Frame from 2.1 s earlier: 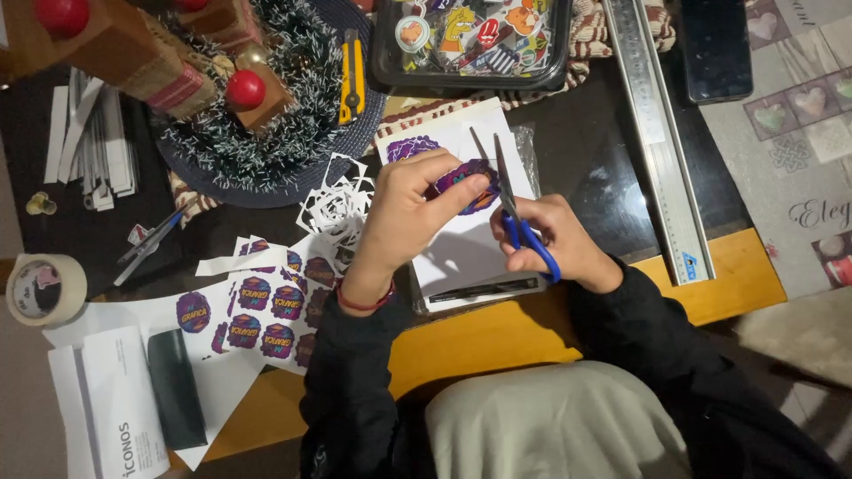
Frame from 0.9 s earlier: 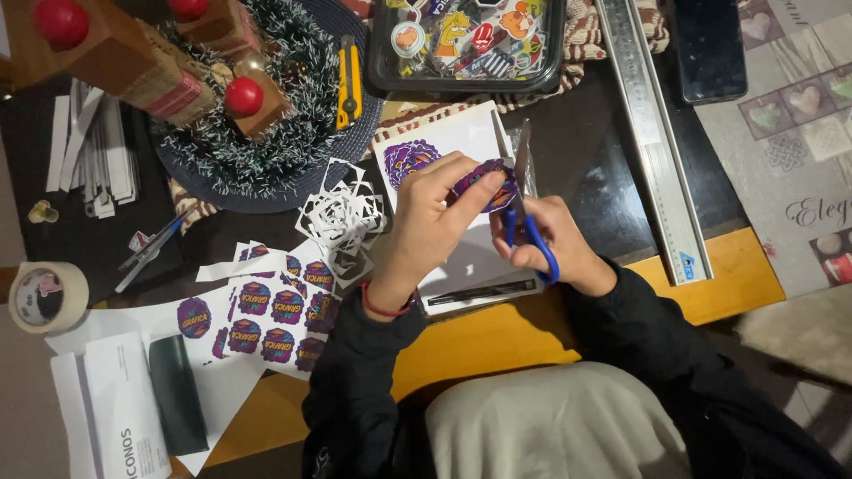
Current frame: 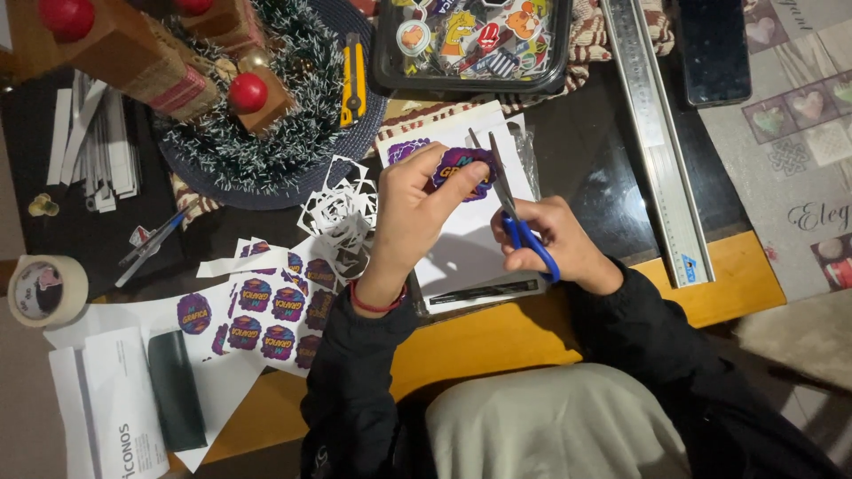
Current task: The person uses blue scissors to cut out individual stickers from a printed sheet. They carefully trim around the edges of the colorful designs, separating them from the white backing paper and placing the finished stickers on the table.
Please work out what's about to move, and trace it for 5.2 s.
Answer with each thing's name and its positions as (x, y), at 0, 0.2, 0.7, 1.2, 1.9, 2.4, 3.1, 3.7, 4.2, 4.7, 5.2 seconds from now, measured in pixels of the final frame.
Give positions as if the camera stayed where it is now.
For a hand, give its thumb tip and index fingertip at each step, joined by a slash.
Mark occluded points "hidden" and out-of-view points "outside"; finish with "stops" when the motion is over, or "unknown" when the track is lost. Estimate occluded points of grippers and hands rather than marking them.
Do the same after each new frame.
blue-handled scissors: (513, 218) (513, 220) (517, 214) (517, 213) (530, 216) (530, 215) (523, 211) (518, 202) (567, 175) (500, 219) (497, 218)
purple GRAFICA sticker: (462, 174) (464, 174) (482, 183) (481, 182) (505, 199) (508, 200) (492, 195) (464, 199) (508, 194) (462, 163) (468, 165)
left hand: (486, 167)/(472, 190) (483, 167)/(469, 190) (498, 172)/(479, 196) (497, 171)/(480, 197) (512, 185)/(506, 205) (511, 184)/(500, 210) (497, 180)/(485, 202) (477, 195)/(483, 181) (513, 205)/(508, 202) (456, 164)/(452, 175) (466, 168)/(456, 175)
right hand: (496, 269)/(502, 248) (492, 270)/(501, 248) (508, 280)/(495, 247) (500, 273)/(501, 246) (514, 274)/(498, 241) (515, 273)/(501, 245) (500, 260)/(508, 239) (494, 244)/(500, 221) (523, 192)/(528, 193) (479, 272)/(474, 229) (479, 278)/(477, 235)

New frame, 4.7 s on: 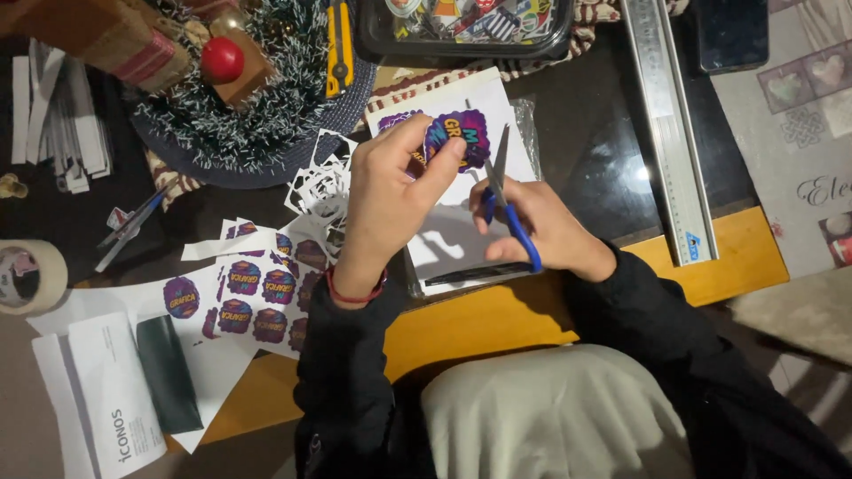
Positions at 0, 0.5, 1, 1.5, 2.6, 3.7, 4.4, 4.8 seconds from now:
blue-handled scissors: (499, 200) (496, 199) (503, 199) (532, 177) (541, 178) (540, 178) (489, 202) (490, 208)
purple GRAFICA sticker: (458, 140) (465, 141) (475, 138) (502, 130) (514, 143) (511, 149) (435, 159) (444, 164)
left hand: (452, 141)/(447, 153) (462, 146)/(452, 153) (469, 144)/(462, 149) (512, 141)/(506, 156) (536, 153)/(522, 174) (516, 152)/(516, 159) (442, 186)/(446, 183) (445, 190)/(447, 192)
right hand: (476, 258)/(471, 210) (477, 264)/(474, 216) (477, 257)/(476, 209) (493, 244)/(488, 188) (493, 236)/(504, 199) (502, 227)/(506, 200) (474, 266)/(467, 217) (473, 271)/(470, 222)

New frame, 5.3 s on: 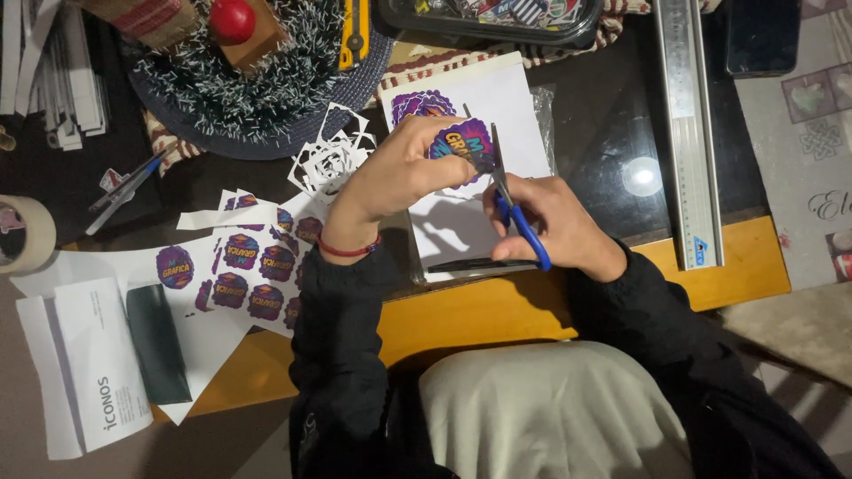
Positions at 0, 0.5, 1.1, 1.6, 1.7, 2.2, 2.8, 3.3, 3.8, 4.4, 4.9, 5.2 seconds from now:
blue-handled scissors: (506, 197) (509, 198) (542, 187) (547, 187) (547, 188) (559, 190) (571, 155) (578, 162) (515, 189) stops
purple GRAFICA sticker: (463, 149) (467, 146) (511, 163) (515, 165) (513, 166) (533, 164) (503, 186) (539, 155) (495, 123) (498, 125) stops
left hand: (459, 181)/(459, 183) (468, 181)/(468, 183) (527, 176)/(516, 197) (521, 144)/(514, 157) (523, 141)/(514, 155) (536, 143)/(532, 156) (533, 172)/(518, 171) (527, 149)/(523, 154) (480, 115)/(477, 122) (486, 115)/(480, 126) stops
right hand: (485, 262)/(489, 218) (485, 258)/(494, 220) (518, 253)/(505, 209) (522, 252)/(515, 219) (525, 252)/(516, 219) (528, 247)/(524, 219) (520, 183)/(526, 177) (525, 179)/(533, 186) (487, 249)/(486, 204) (488, 249)/(489, 208) stops

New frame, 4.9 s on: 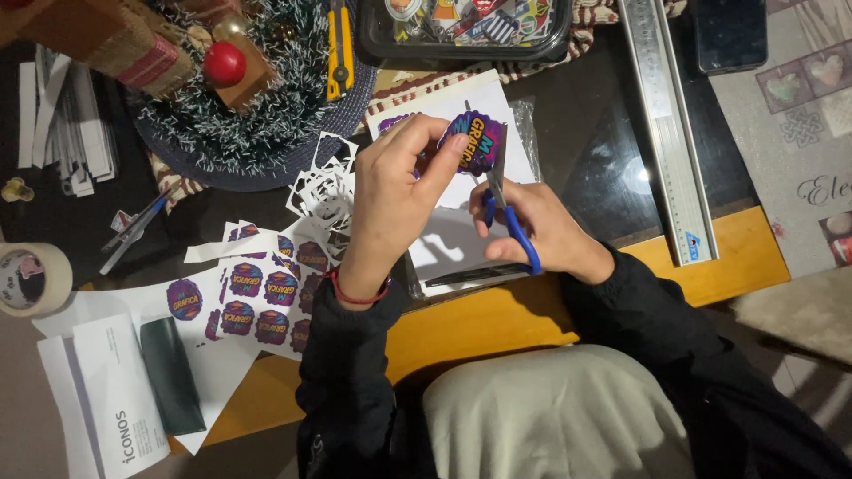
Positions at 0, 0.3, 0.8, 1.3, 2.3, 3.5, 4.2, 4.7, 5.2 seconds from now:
blue-handled scissors: (498, 200) (498, 200) (497, 199) (511, 193) (521, 164) (468, 226) (505, 210) stops
purple GRAFICA sticker: (474, 142) (474, 143) (474, 143) (481, 145) (448, 130) (420, 157) stops
left hand: (460, 135)/(458, 143) (460, 136)/(458, 142) (460, 135)/(458, 143) (468, 146)/(464, 150) (451, 143)/(443, 147) (461, 216)/(464, 220) (455, 237)/(460, 234) (451, 239)/(453, 237) (314, 257)/(294, 238)
right hand: (479, 259)/(472, 215) (480, 259)/(473, 217) (480, 258)/(473, 216) (489, 252)/(481, 213) (487, 203)/(499, 175) (500, 269)/(501, 226) unknown

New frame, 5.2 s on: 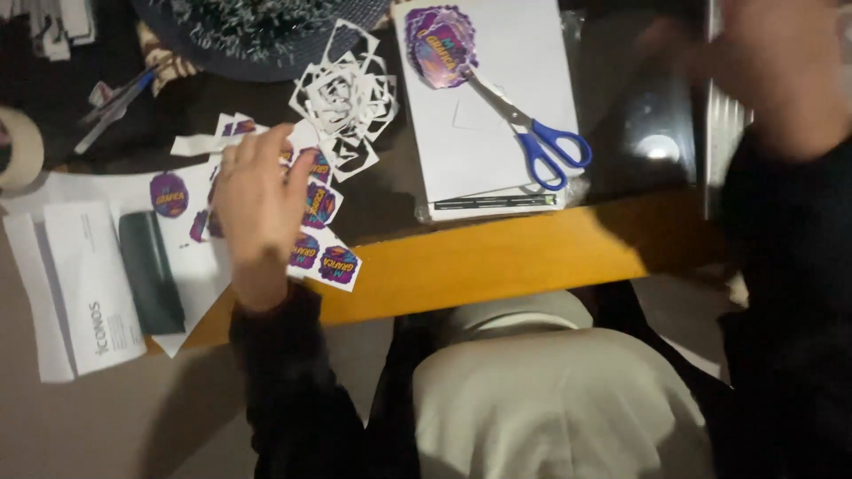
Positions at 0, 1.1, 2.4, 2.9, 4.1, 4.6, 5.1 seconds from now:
blue-handled scissors: (526, 126) (527, 149) (659, 213) (659, 269) hidden hidden outside
angular sheet of purple stickers: (286, 220) (286, 220) (247, 226) (238, 290) hidden hidden (700, 267)
left hand: (311, 157)/(291, 134) (220, 249)/(205, 232) (289, 260)/(272, 245) (275, 335)/(246, 327) (465, 147)/(474, 131) (356, 134)/(359, 133) (395, 210)/(383, 217)
right hand: (631, 70)/(639, 7) (549, 165)/(560, 135) (646, 219)/(644, 221) (619, 309)/(638, 237) unknown

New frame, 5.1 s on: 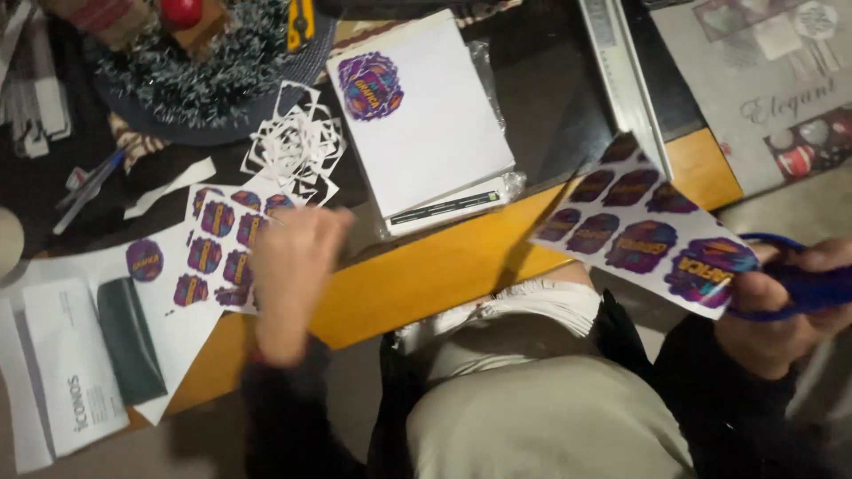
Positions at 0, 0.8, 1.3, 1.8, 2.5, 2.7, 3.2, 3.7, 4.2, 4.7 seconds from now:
blue-handled scissors: (792, 279) (628, 178) (548, 218) (498, 228) (491, 230) (490, 227) (479, 210) (481, 177) (511, 215) (515, 234)
angular sheet of purple stickers: (642, 229) (407, 155) (312, 153) (329, 161) (332, 174) (334, 183) (344, 185) (348, 176) (356, 146) (386, 162)
left hand: (349, 222)/(341, 232) (451, 215)/(447, 179) (398, 169)/(424, 178) (414, 180)/(423, 163) (412, 200)/(413, 176) (414, 200)/(415, 178) (415, 195)/(425, 181) (419, 193)/(422, 180) (366, 193)/(348, 169) (388, 201)/(340, 247)
right hand: (781, 273)/(810, 267) (570, 207)/(592, 171) (524, 273)/(520, 216) (485, 274)/(485, 244) (475, 270)/(466, 228) (473, 272)/(471, 239) (460, 246)/(470, 234) (457, 206)/(468, 208) (493, 255)/(498, 223) (514, 285)/(515, 245)

